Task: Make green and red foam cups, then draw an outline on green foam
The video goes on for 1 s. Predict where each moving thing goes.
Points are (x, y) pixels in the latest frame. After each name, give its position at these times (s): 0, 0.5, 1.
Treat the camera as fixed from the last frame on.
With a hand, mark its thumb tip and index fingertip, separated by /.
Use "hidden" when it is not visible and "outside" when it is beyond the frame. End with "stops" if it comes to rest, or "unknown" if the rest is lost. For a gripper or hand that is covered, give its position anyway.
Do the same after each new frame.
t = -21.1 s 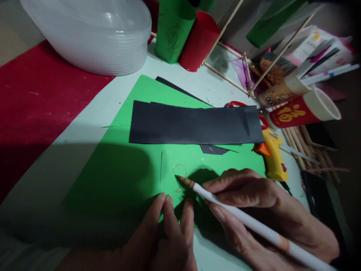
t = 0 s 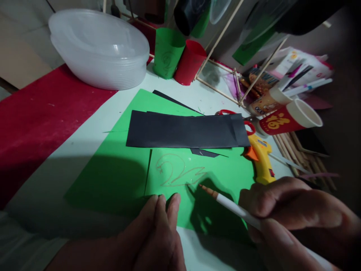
white marker pen with orange tip: (261, 226) (241, 210) (244, 211)
left hand: (168, 236)/(164, 231) (172, 243)/(169, 233) (170, 238)/(169, 233)
right hand: (251, 210)/(268, 237) (215, 200)/(220, 195) (219, 204)/(229, 202)

